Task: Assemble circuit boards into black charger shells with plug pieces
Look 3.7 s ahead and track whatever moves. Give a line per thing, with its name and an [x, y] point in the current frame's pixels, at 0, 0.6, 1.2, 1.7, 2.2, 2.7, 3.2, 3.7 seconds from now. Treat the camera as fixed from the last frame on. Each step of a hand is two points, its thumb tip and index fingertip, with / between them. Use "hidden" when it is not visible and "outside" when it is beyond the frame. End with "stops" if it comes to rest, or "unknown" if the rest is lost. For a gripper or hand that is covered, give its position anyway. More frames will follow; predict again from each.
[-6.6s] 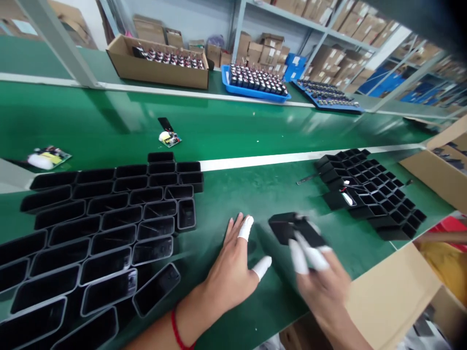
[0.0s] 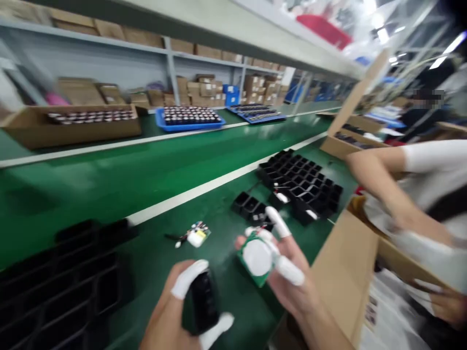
black charger shell: [204, 299] [193, 287] [193, 295] [195, 294] [196, 302] [197, 300] [197, 304] [197, 305]
green circuit board with white pad and black plug piece: [258, 256] [230, 281] [244, 267] [214, 287] [208, 297] [217, 296] [220, 301] [221, 304]
left hand: [220, 290]/[206, 260] [216, 309]/[188, 260] [209, 307]/[199, 277] [221, 308]/[200, 258] [220, 311]/[203, 261] [219, 310]/[206, 260] stops
right hand: [276, 259]/[269, 209] [240, 302]/[259, 215] [257, 273]/[262, 212] [229, 307]/[260, 227] [228, 330]/[247, 270] [235, 328]/[245, 257] [233, 337]/[242, 254] [233, 346]/[258, 253]

